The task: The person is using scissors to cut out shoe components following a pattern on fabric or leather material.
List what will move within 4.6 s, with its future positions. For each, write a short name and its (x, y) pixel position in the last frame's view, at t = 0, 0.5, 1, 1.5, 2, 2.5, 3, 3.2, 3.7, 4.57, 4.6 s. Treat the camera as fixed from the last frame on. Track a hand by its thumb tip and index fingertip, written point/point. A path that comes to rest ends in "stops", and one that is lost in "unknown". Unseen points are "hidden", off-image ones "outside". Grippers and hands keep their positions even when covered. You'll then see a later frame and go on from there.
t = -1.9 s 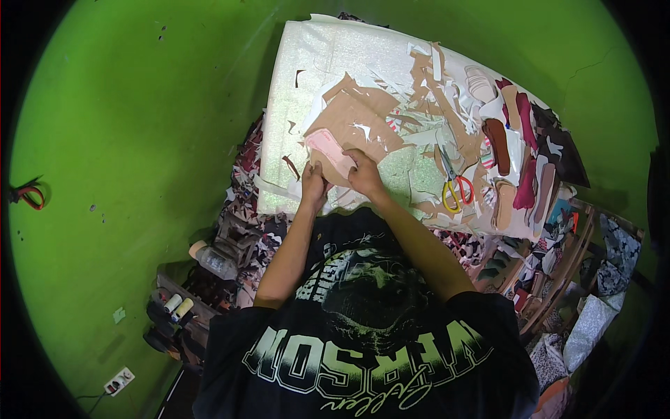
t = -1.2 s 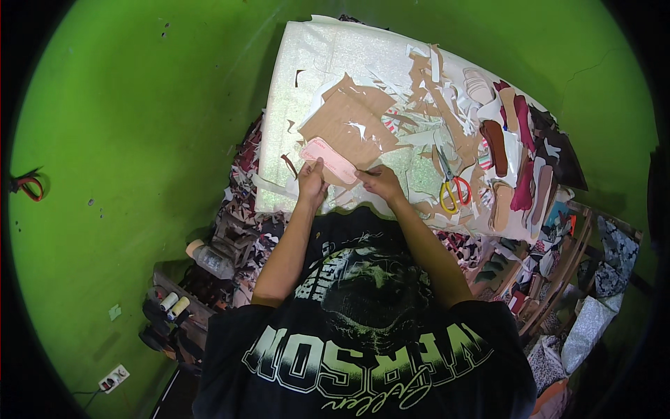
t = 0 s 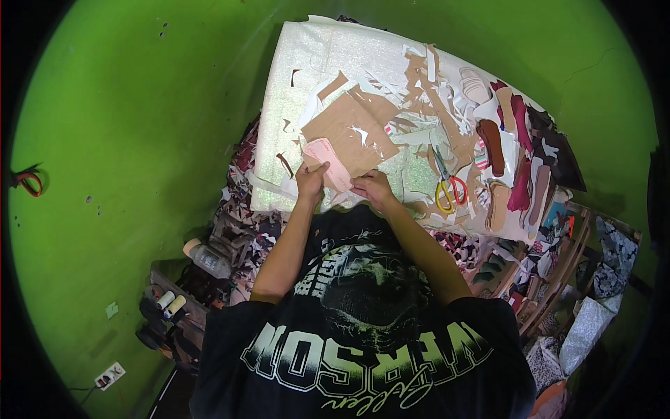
pink insole template: (330, 164) (331, 170) (332, 169) (332, 169) (333, 165) (333, 161) (346, 151) (357, 152) (361, 149) (380, 164) (383, 164)
scissors with yellow and orange handles: (445, 179) (445, 179) (445, 179) (445, 179) (445, 179) (446, 178) (404, 221) (383, 210) (390, 212) (413, 234) (416, 234)
large tan material sheet: (350, 137) (350, 142) (351, 141) (351, 140) (350, 137) (353, 133) (367, 125) (379, 124) (383, 117) (419, 129) (421, 130)
left hand: (327, 163)/(323, 156) (322, 157)/(325, 154) (318, 154)/(323, 151) (319, 153)/(321, 154) (339, 167)/(335, 163) (339, 164)/(334, 158) (353, 154)/(352, 149) (365, 156)/(360, 149) (369, 153)/(359, 143) (389, 169)/(381, 151) (391, 169)/(383, 151)
right hand: (351, 180)/(354, 177) (351, 189)/(352, 179) (351, 188)/(354, 179) (351, 190)/(353, 180) (367, 181)/(369, 178) (448, 199)/(458, 185) (392, 230)/(400, 214) (372, 219)/(381, 210) (389, 222)/(383, 223) (402, 241)/(406, 239) (404, 241)/(408, 239)

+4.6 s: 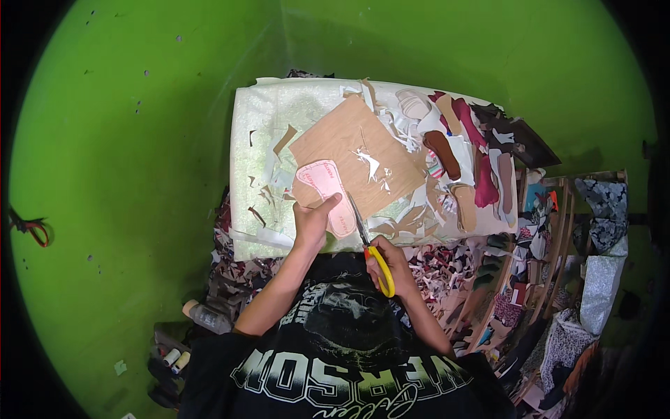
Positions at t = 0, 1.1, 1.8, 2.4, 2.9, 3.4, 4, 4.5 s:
pink insole template: (332, 196) (407, 185) (415, 193) (422, 197) (424, 207) (407, 211) (412, 197) (420, 207)
scissors with yellow and orange handles: (367, 246) (440, 203) (455, 198) (472, 202) (469, 208) (473, 202) (451, 196) (462, 211)
large tan material sheet: (358, 158) (471, 144) (487, 157) (502, 166) (488, 164) stops
curved tan offcut: hidden hidden hidden hidden hidden (395, 188) (383, 178) (395, 177)
left hand: (339, 198)/(330, 185) (415, 188)/(412, 184) (424, 199)/(417, 183) (427, 207)/(424, 186) (427, 221)/(427, 199) (407, 231)/(411, 207) (410, 178)/(405, 173) (418, 177)/(415, 176)
right hand: (364, 257)/(369, 255) (423, 217)/(426, 214) (444, 217)/(449, 207) (465, 217)/(466, 209) (465, 225)/(466, 217) (471, 221)/(460, 208) (420, 223)/(429, 201) (430, 235)/(443, 204)

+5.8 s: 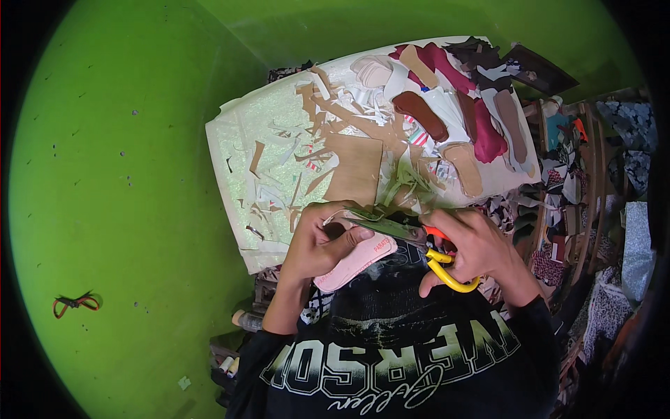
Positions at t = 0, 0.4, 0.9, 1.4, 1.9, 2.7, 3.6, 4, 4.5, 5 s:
pink insole template: (358, 258) (363, 249) (350, 198) (385, 204) (304, 165) (297, 171) (324, 165) (335, 166) (346, 167) (357, 171)
scissors with yellow and orange handles: (421, 241) (418, 230) (389, 204) (445, 148) (416, 189) (385, 216) (394, 219) (391, 213) (390, 203) (395, 189)
curved tan offcut: hidden hidden (329, 208) (391, 235) (336, 152) (316, 144) (355, 152) (366, 154) (378, 156) (393, 160)
left hand: (368, 237)/(366, 226) (369, 229)/(366, 226) (324, 171)/(322, 163) (357, 232)/(361, 203) (346, 192)/(304, 151) (333, 180)/(286, 164) (356, 193)/(322, 152) (362, 195)/(337, 153) (367, 201)/(368, 168) (363, 208)/(377, 182)
right hand: (421, 294)/(432, 230) (419, 284)/(427, 222) (366, 230)/(376, 198) (414, 174)/(428, 142) (400, 211)/(411, 188) (376, 233)/(393, 213) (386, 253)/(399, 215) (373, 244)/(396, 187) (372, 235)/(386, 174) (378, 229)/(393, 163)

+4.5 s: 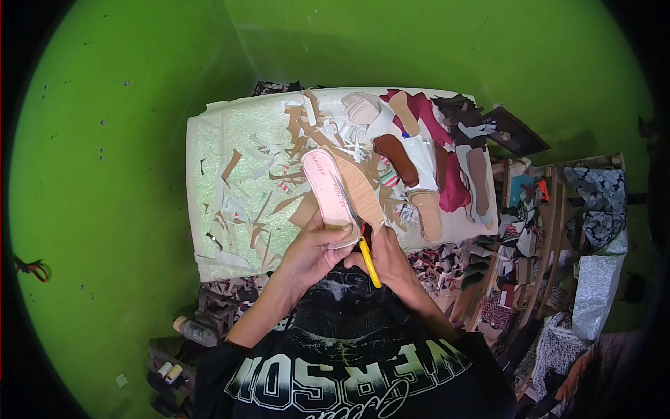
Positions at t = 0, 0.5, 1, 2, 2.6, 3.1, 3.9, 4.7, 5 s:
pink insole template: (330, 196) (340, 202) (351, 211) (343, 227) (335, 245) (333, 241) (329, 246) (326, 260) (323, 262)
scissors with yellow and orange handles: (361, 237) (368, 224) (375, 219) (392, 204) (375, 222) (353, 251) (361, 250) (375, 247) (378, 248)
curved tan offcut: (361, 192) (375, 198) (388, 206) hidden hidden hidden hidden hidden hidden
left hand: (345, 232)/(349, 201) (342, 237)/(356, 215) (349, 253)/(366, 228) (357, 261)/(343, 217) (325, 205)/(325, 198) (323, 199)/(320, 193) (328, 202)/(334, 199) (342, 221)/(348, 212) (344, 223)/(349, 221)
right hand: (340, 263)/(362, 209) (345, 259)/(371, 200) (356, 250)/(372, 204) (357, 225)/(379, 203) (341, 249)/(367, 226) (349, 283)/(357, 248) (342, 287)/(367, 244) (364, 282)/(374, 250) (372, 285)/(381, 249)

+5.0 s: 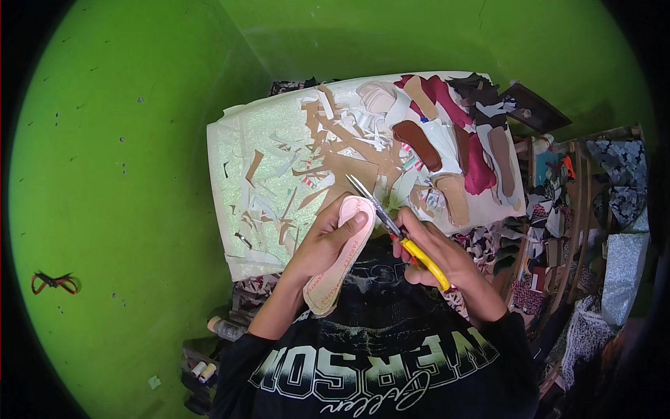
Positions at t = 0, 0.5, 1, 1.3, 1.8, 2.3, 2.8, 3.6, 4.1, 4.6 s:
pink insole template: (345, 252) (350, 251) (349, 229) (344, 214) (381, 236) (370, 231) (332, 199) (344, 203) (345, 202) (350, 208)
scissors with yellow and orange handles: (401, 236) (390, 236) (398, 220) (413, 208) (417, 160) (411, 162) (384, 248) (386, 240) (384, 238) (382, 227)
left hand: (364, 212)/(370, 210) (362, 207)/(365, 209) (334, 188)/(335, 188) (311, 184)/(309, 183) (380, 272)/(389, 212) (380, 270)/(389, 212) (363, 223)/(322, 163) (377, 225)/(338, 167) (375, 226)/(341, 167) (374, 240)/(349, 171)
right hand: (396, 274)/(404, 237) (381, 275)/(395, 232) (379, 258)/(387, 223) (384, 229)/(400, 207) (391, 188)/(407, 164) (380, 192)/(399, 171) (382, 282)/(385, 249) (371, 274)/(386, 238) (365, 263)/(387, 231) (360, 263)/(390, 223)

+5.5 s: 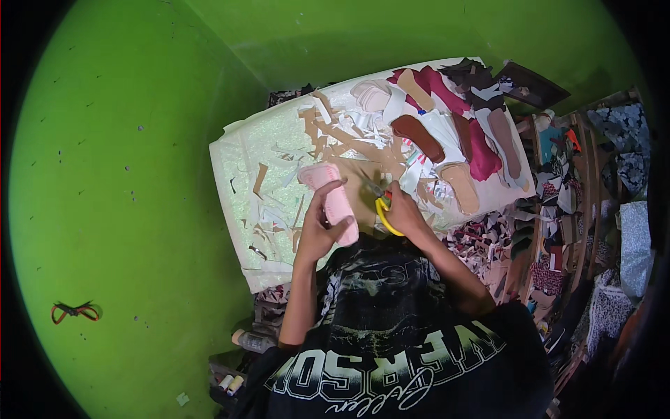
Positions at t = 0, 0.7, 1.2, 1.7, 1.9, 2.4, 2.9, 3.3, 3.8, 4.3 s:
pink insole template: (334, 202) (326, 232) (338, 228) (339, 207) stops
tan insole-shaped piece: hidden hidden (306, 243) (325, 238) (371, 228) (455, 195) (460, 187) stops
left hand: (351, 221)/(342, 183) (327, 240)/(312, 216) (304, 237)/(316, 231) (318, 231)/(330, 231) (357, 213)/(365, 220) (440, 182)/(434, 181) (442, 173)/(445, 163) (451, 185)/(459, 164) (438, 202)/(442, 182) (344, 229)/(336, 215)
right hand: (381, 206)/(392, 191) (330, 225)/(337, 222) (334, 220)/(335, 208) (336, 247)/(345, 239) (378, 247)/(385, 244) (464, 212)/(468, 206) (465, 201)/(467, 192) (462, 207)/(459, 189) (459, 208)/(458, 188) (374, 229)/(364, 217)

